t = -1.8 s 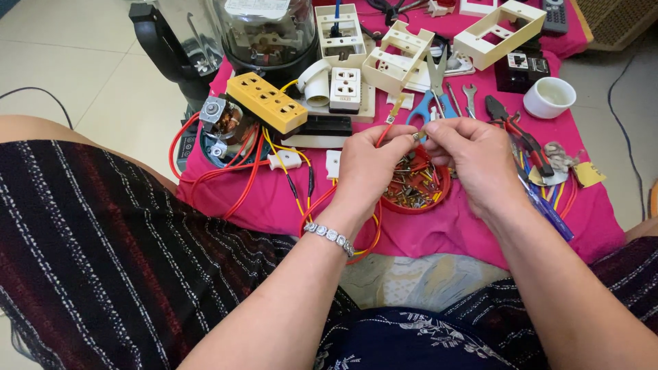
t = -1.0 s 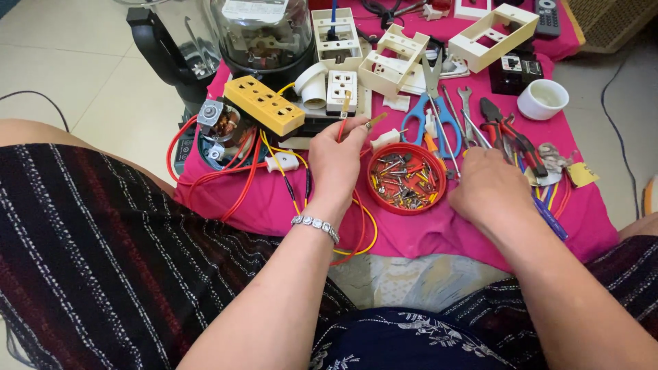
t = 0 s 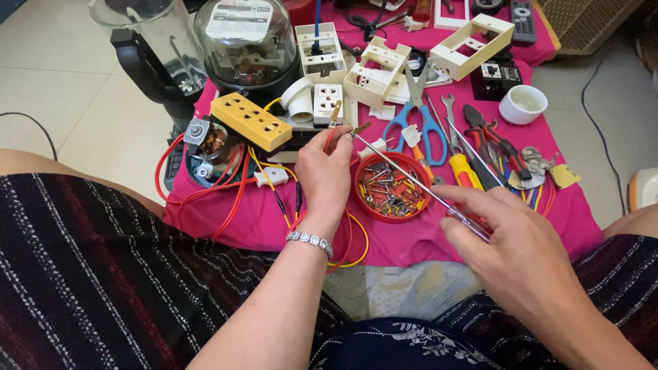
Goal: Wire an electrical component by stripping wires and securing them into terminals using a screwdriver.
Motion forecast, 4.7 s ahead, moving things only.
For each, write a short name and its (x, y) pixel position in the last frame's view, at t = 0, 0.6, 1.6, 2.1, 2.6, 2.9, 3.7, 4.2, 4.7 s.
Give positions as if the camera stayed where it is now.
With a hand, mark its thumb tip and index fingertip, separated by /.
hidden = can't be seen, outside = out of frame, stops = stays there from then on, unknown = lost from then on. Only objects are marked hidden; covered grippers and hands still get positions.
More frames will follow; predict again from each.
left hand: (345, 139)/(349, 130) (348, 138)/(353, 129) (352, 134)/(357, 124) stops
right hand: (449, 228)/(439, 196) (446, 222)/(434, 201) (451, 221)/(443, 215) (459, 207)/(435, 206) (462, 216)/(448, 210) (459, 214)/(437, 207) (453, 226)/(441, 215) (449, 225)/(444, 218) (456, 213)/(444, 218)

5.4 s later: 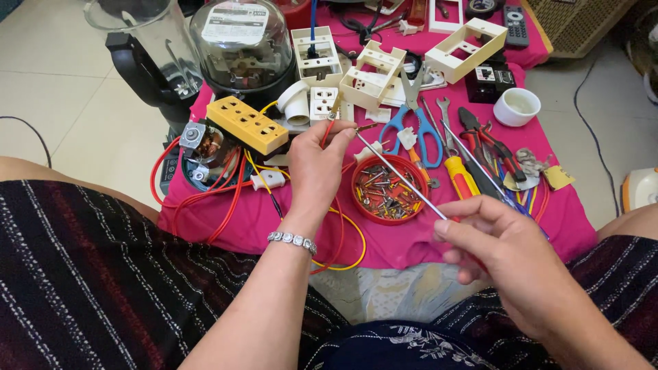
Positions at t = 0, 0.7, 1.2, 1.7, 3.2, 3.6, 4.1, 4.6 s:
right hand: (446, 228)/(436, 218) (438, 217)/(421, 211) (453, 216)/(437, 212) (456, 215)/(441, 216) (444, 229)/(438, 218) (452, 211)/(430, 221) (453, 209)/(430, 210) (444, 221)/(441, 219)

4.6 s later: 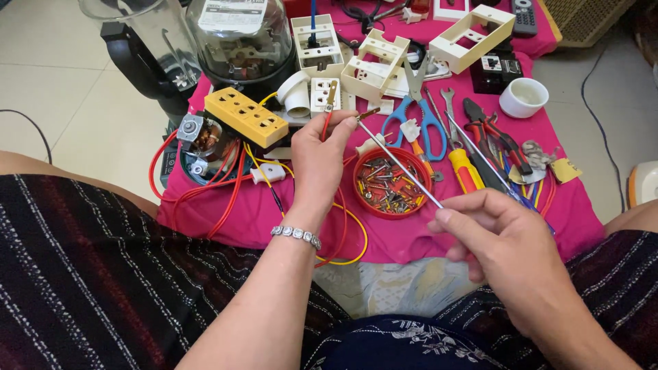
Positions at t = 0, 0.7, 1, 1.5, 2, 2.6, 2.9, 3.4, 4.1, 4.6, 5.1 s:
right hand: (446, 217)/(443, 215) (452, 205)/(440, 204) (455, 202)/(446, 207) (446, 207)/(437, 212) (444, 208)/(434, 214) (437, 213)/(436, 217) (436, 214)/(437, 220) (454, 201)/(435, 215) (455, 217)/(440, 210) (468, 200)/(454, 207) (467, 202)/(448, 212)

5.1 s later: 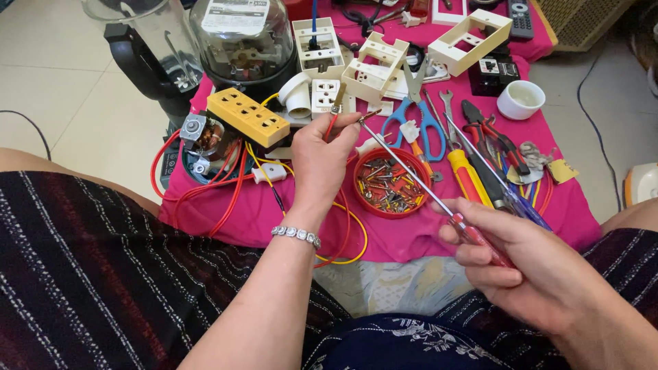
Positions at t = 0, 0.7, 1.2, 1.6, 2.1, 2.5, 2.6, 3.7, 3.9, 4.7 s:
right hand: (466, 202)/(447, 212) (457, 211)/(443, 214) (472, 208)/(453, 206) (456, 199)/(436, 205) (434, 234)/(419, 201) (450, 216)/(434, 213) (446, 217)/(434, 222) (463, 210)/(432, 202) (448, 227)/(439, 214) (444, 231)/(429, 220)

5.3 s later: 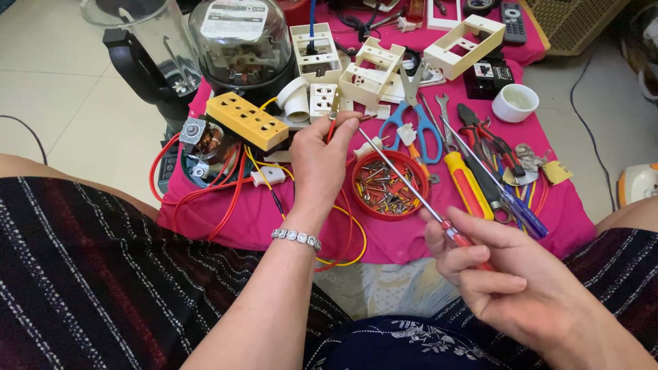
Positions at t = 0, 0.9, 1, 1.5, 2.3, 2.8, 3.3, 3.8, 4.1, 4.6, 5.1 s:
red wire pair with brass plug prongs: (334, 127) (336, 138) (336, 139) (340, 150) (341, 152) (343, 151) (343, 150) (340, 146) stops
left hand: (352, 124)/(359, 119) (351, 134)/(355, 122) (352, 135)/(361, 132) (356, 151)/(358, 132) (353, 152)/(358, 134) (351, 152)/(354, 133) (353, 150)/(357, 132) (350, 142)/(357, 124) (350, 139)/(357, 122) stops
right hand: (463, 212)/(434, 222) (453, 208)/(428, 207) (450, 210)/(425, 208) (455, 219)/(435, 211) (441, 229)/(435, 217) (432, 226)/(417, 217) (448, 219)/(407, 213) (438, 223)/(423, 221) (446, 212)/(419, 216) (450, 207)/(416, 215) (448, 213)/(411, 213)

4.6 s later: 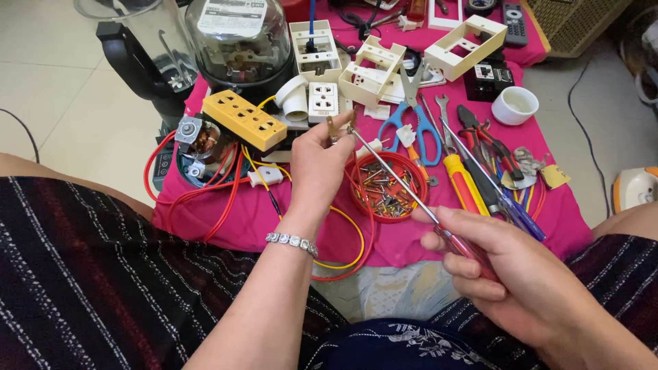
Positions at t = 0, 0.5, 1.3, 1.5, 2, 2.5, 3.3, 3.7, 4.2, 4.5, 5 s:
red-handled long screwdriver: (425, 208) (421, 208) (469, 152) (446, 134) (434, 132) stops
red wire pair with brass plug prongs: (335, 143) (338, 142) (332, 141) (330, 144) (358, 153) (347, 154) (335, 156) (331, 153) (360, 172) (365, 174) (365, 169)
white plastic plug shell half: (406, 135) (406, 135) (406, 135) (406, 135) (406, 135) (405, 134) (359, 132) (355, 132) (383, 144) (383, 142) (371, 127)
white plastic plug shell half: (377, 112) (377, 112) (377, 112) (377, 112) (377, 112) (377, 112) (377, 112) (366, 115) (382, 129) (366, 122) (342, 120)
left hand: (349, 139)/(353, 115) (347, 138)/(352, 120) (341, 126)/(346, 121) (342, 130)/(340, 122) (358, 128)/(355, 129) (350, 128)/(344, 131) (354, 136)/(350, 129) (350, 134)/(347, 129) (374, 134)/(374, 146) (369, 131)/(367, 141) (355, 124)/(349, 127)
right hand: (449, 210)/(415, 217) (447, 215)/(410, 215) (464, 155)/(465, 146) (447, 154)/(452, 138) (370, 165)/(368, 167) (410, 144)/(412, 140) (383, 114)/(385, 112) (372, 120)/(379, 116) (388, 134)/(369, 117) (403, 152)/(401, 142) (372, 175)/(372, 171)

